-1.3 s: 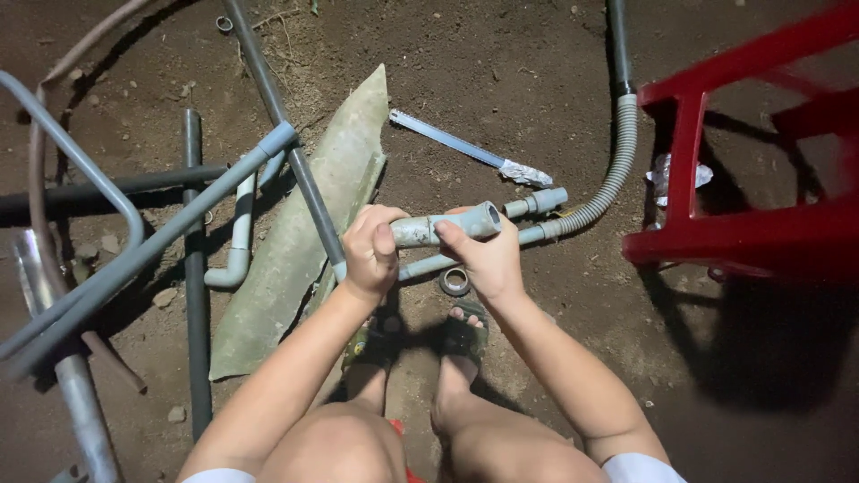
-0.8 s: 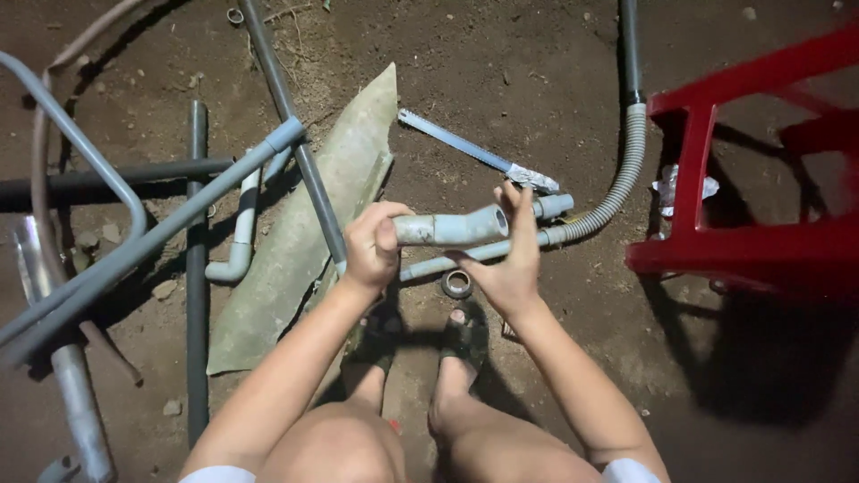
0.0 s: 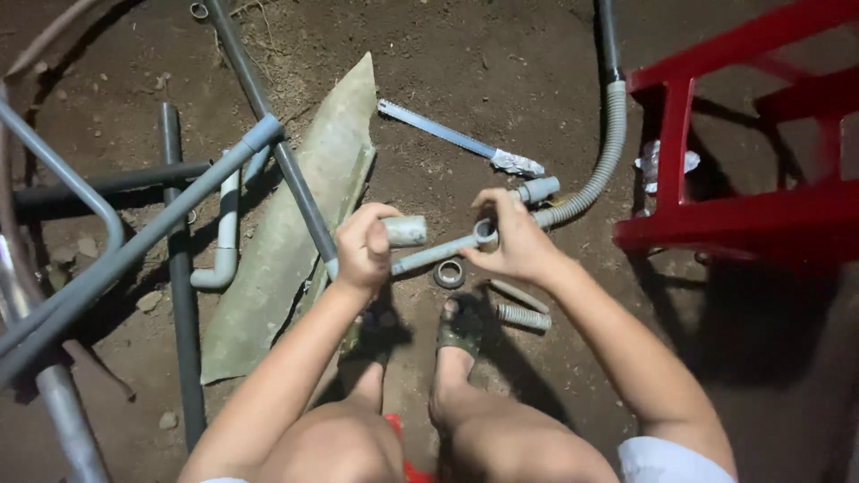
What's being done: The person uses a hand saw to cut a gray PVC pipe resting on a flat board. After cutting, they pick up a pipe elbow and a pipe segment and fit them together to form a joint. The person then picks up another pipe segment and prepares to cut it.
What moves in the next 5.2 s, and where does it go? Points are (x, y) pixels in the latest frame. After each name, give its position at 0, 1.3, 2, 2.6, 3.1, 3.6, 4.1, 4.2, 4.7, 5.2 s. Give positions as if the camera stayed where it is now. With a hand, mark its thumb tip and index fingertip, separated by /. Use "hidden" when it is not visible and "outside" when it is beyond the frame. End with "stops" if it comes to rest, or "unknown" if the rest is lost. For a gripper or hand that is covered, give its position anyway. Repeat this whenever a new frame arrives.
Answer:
gray PVC pipe with dirty end fitting: (400, 232) (275, 209) (299, 200) (226, 193) (132, 204) (44, 174) stops
small gray angled pipe elbow: (487, 231) (535, 258) (475, 271) (475, 271) (475, 271) (475, 271) (475, 271) (475, 271) (475, 271) hidden
hacksaw blade with wrapped handle: (459, 138) (459, 138) (459, 138) (458, 143) (455, 150) (460, 152) (454, 152) (452, 154) (441, 162) (418, 167)
long dark pipe with light elbow: (272, 134) (272, 134) (272, 134) (272, 134) (272, 134) (272, 134) (232, 158) (180, 170) (91, 171) (106, 166)
long blue-gray pipe with flared end: (141, 244) (141, 244) (141, 244) (141, 244) (141, 244) (141, 244) (135, 227) (122, 225) (88, 232) (88, 232)
dirty greenish-gray pipe: (352, 195) (352, 195) (352, 195) (352, 195) (352, 195) (352, 195) (352, 195) (352, 195) (352, 195) (302, 208)
left hand: (379, 225)/(402, 220) (211, 188)/(223, 194) (205, 203)/(227, 213) (106, 238)/(137, 223) (57, 293)/(105, 285) (308, 267)/(298, 277) (288, 289)/(267, 289) (223, 303)/(197, 301) (142, 276)/(96, 271) (322, 261)/(306, 254)
right hand: (470, 254)/(480, 203) (543, 228)/(552, 217) (528, 208)/(547, 183) (530, 178)/(534, 158) (510, 180)/(530, 176) (495, 207)/(497, 198) (493, 213)/(497, 208) (490, 214)/(494, 207) (484, 223)/(488, 217) (457, 232)/(461, 228)

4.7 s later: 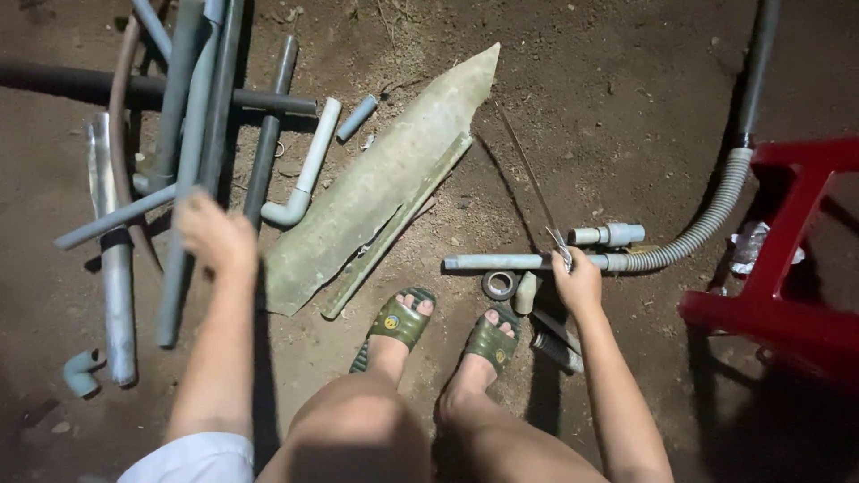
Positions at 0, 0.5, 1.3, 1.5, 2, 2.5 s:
hacksaw blade with wrapped handle: (533, 185) (509, 185) (444, 145) (441, 152) (430, 157) (431, 158)
dirty greenish-gray pipe: (399, 225) (405, 210) (346, 219) (345, 218) (345, 219) (386, 200)
left hand: (230, 211)/(196, 196) (386, 244)/(374, 233) (339, 240)/(326, 215) (340, 238)/(326, 215) (339, 239)/(328, 214) (390, 203)/(379, 172)
right hand: (554, 256)/(560, 251) (525, 257)/(529, 254) (474, 221)/(481, 221) (475, 224)/(483, 222) (467, 217)/(476, 218) (468, 217)/(478, 221)

